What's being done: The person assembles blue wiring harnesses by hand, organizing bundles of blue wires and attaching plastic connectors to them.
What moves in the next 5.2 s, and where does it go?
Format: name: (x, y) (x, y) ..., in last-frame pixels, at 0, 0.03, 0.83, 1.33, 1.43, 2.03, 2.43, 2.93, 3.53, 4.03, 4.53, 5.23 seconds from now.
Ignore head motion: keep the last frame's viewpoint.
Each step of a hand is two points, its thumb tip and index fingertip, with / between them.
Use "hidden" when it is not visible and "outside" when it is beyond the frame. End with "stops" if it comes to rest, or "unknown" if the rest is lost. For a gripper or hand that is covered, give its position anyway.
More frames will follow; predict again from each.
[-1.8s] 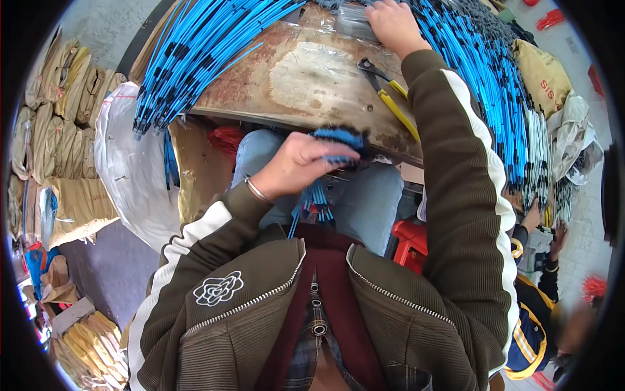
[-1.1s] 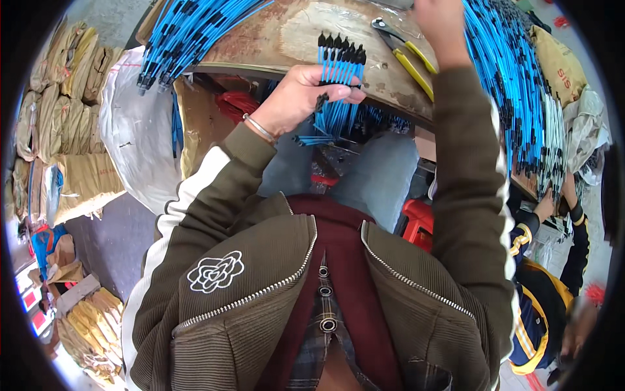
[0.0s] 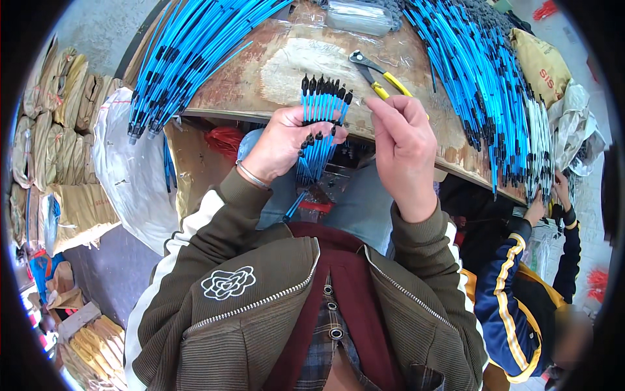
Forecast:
thin metal wire: (363, 106) (363, 105) (365, 101) (365, 93) (365, 92) (360, 92) (357, 93) (352, 94) (348, 94) (345, 94) (338, 95) (322, 124)
right hand: (378, 116)/(372, 103) (378, 116)/(373, 102) (381, 116)/(370, 96) (395, 112)/(376, 91) (394, 114)/(375, 91) (389, 109)/(371, 88) (379, 105)/(365, 90) (374, 104)/(362, 88) (371, 98)/(355, 84) (371, 98)/(353, 84) (364, 94)/(346, 76) (361, 10)/(362, 7)

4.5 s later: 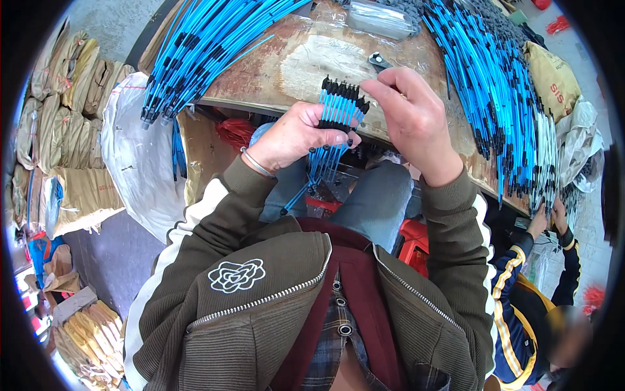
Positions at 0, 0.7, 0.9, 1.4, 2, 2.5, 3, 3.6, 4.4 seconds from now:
bundle of blue ribs with black connectors: (333, 132) (327, 136) (325, 136) (325, 135) (323, 149) (325, 148) (326, 147) stops
thin metal wire: (359, 96) (340, 123) (334, 122) (332, 111) (331, 134) (333, 131) (334, 130) (336, 128) (334, 124)
thin metal wire: hidden hidden hidden (362, 133) (382, 129) (382, 117) (381, 114) (381, 113) (378, 106)
left hand: (346, 136)/(357, 124) (336, 141)/(348, 131) (334, 142)/(345, 134) (334, 137)/(344, 129) (335, 148)/(346, 139) (335, 147)/(346, 139) unknown
right hand: (384, 97)/(369, 78) (381, 13)/(383, 11) (380, 13)/(384, 10) (397, 150)/(390, 158) (403, 144)/(404, 133) (399, 133)/(399, 120) (397, 132)/(399, 119) (398, 131)/(399, 117) (393, 124)/(393, 111)

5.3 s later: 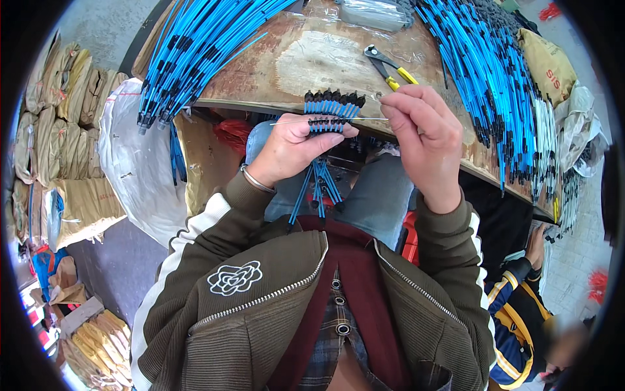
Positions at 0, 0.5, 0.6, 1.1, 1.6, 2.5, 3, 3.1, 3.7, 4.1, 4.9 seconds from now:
bundle of blue ribs with black connectors: (324, 139) (322, 136) (321, 136) (321, 136) (321, 137) (311, 138) (308, 138) (308, 138) (309, 141) (310, 137) (318, 122)
thin metal wire: (329, 120) (327, 117) (326, 116) (324, 117) (322, 116) (308, 118) (304, 117) (304, 118) (302, 122) (303, 117) (315, 99)
thin metal wire: (371, 98) (367, 95) (363, 95) (358, 96) (352, 96) (327, 102) (318, 101) (316, 101) (312, 104) (315, 98) (312, 91)
left hand: (338, 139)/(348, 130) (336, 138)/(344, 128) (335, 138)/(343, 128) (335, 140)/(342, 130) (334, 140)/(341, 130) (327, 140)/(337, 130) (322, 139)/(332, 130) (322, 140)/(334, 131) (324, 145)/(336, 134) (325, 137)/(335, 125) (332, 124)/(344, 107)
right hand: (390, 111)/(390, 99) (385, 108)/(384, 96) (383, 108)/(383, 95) (376, 109)/(377, 97) (369, 106)/(362, 88) (346, 111)/(338, 93) (337, 113)/(322, 92) (336, 115)/(321, 95) (331, 115)/(318, 93) (346, 103)/(342, 86) (349, 95)/(348, 92)

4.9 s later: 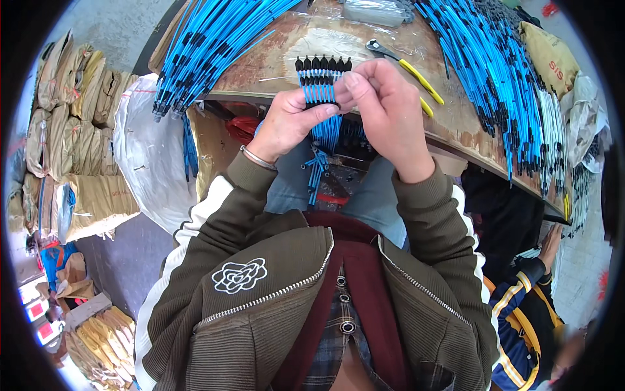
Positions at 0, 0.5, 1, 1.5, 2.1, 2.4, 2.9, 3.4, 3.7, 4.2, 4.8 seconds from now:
bundle of blue ribs with black connectors: (321, 108) (318, 62) (316, 147) (318, 127) (321, 133) (324, 134) (324, 132) (321, 126) (320, 123) (316, 119) (312, 117)
thin metal wire: (318, 86) (311, 148) (303, 221) (295, 202) (301, 208) (300, 210) (303, 205) (300, 192) (300, 187) (297, 179) (297, 176)
thin metal wire: (314, 77) (317, 131) (319, 190) (321, 165) (327, 170) (325, 169) (328, 165) (325, 152) (325, 148) (320, 142) (316, 136)
thin metal wire: hidden hidden hidden hidden hidden (383, 93) (378, 89) (372, 83) (364, 78) (352, 70) (343, 65)
left hand: (335, 109)/(346, 93) (336, 1)/outside (317, 166)/(329, 154) (310, 158)/(318, 147) (305, 163)/(315, 155) (310, 161)/(320, 153) (313, 161)/(323, 151) (319, 157)/(322, 152) (319, 151)/(319, 150) (320, 149)/(326, 149) (316, 147)/(324, 139)
right hand: (348, 78)/(348, 76) (460, 61)/(459, 46) (405, 75)/(410, 60) (380, 2)/(381, 2) (386, 34)/(382, 26) (401, 108)/(393, 97) (395, 102)/(388, 93) (389, 91)/(381, 83) (380, 86)/(373, 79) (366, 75)/(362, 71) (356, 68)/(351, 63)

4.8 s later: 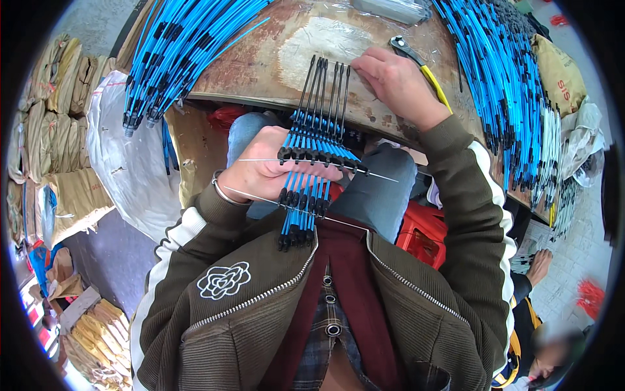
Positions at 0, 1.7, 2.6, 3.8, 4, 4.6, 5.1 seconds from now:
thin metal wire: (298, 209) (311, 205) (299, 200) (309, 204) stops
thin metal wire: (319, 163) (332, 161) (320, 156) (333, 161) stops
thin metal wire: (349, 65) (359, 70) (353, 66) (366, 77) (365, 77) (349, 67) (349, 66)
left hand: (319, 177)/(329, 166) (333, 181)/(350, 176) (322, 168)/(340, 162) (330, 186)/(349, 174) (331, 183)/(350, 172) (335, 167)/(344, 173) (335, 167)/(344, 174)
right hand: (363, 72)/(359, 65) (386, 85)/(373, 73) (370, 73)/(367, 66) (388, 86)/(373, 81) (388, 84)/(373, 80) (376, 88)/(353, 78) (374, 86)/(358, 77)

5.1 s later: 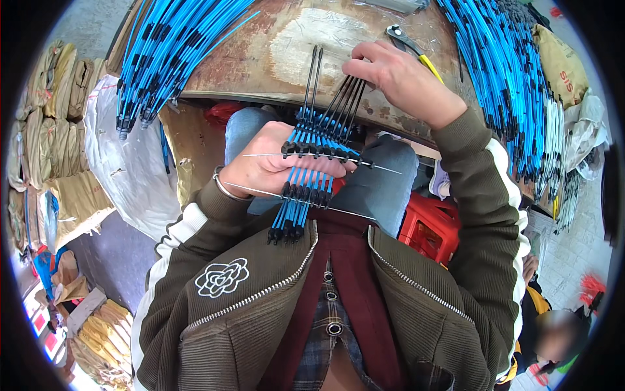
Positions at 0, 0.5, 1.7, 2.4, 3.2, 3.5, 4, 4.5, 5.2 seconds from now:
bundle of blue ribs with black connectors: (318, 141) (315, 138) (321, 187) (339, 198) (349, 193) (346, 191) (343, 178) (350, 166) (355, 166)
thin metal wire: (301, 201) (296, 199) (301, 270) (335, 191) hidden hidden hidden hidden hidden
thin metal wire: (323, 155) (318, 153) (317, 238) (352, 162) (367, 151) (356, 157) (352, 149) (356, 140) (358, 139)
thin metal wire: (344, 57) (335, 51) (336, 83) hidden hidden hidden hidden hidden hidden
left hand: (330, 162)/(340, 169) (323, 153)/(336, 164) (312, 224)/(329, 219) (350, 227)/(361, 221) (348, 210)/(354, 183) (342, 175)/(344, 149) (327, 155)/(336, 142) (371, 17)/outside outside
right hand: (371, 76)/(354, 68) (360, 67)/(345, 61) (363, 102)/(330, 93) (339, 198)/(325, 186) (331, 191)/(366, 163) (327, 187)/(358, 166) (330, 174)/(350, 158) (338, 160)/(355, 147) (341, 163)/(360, 149)

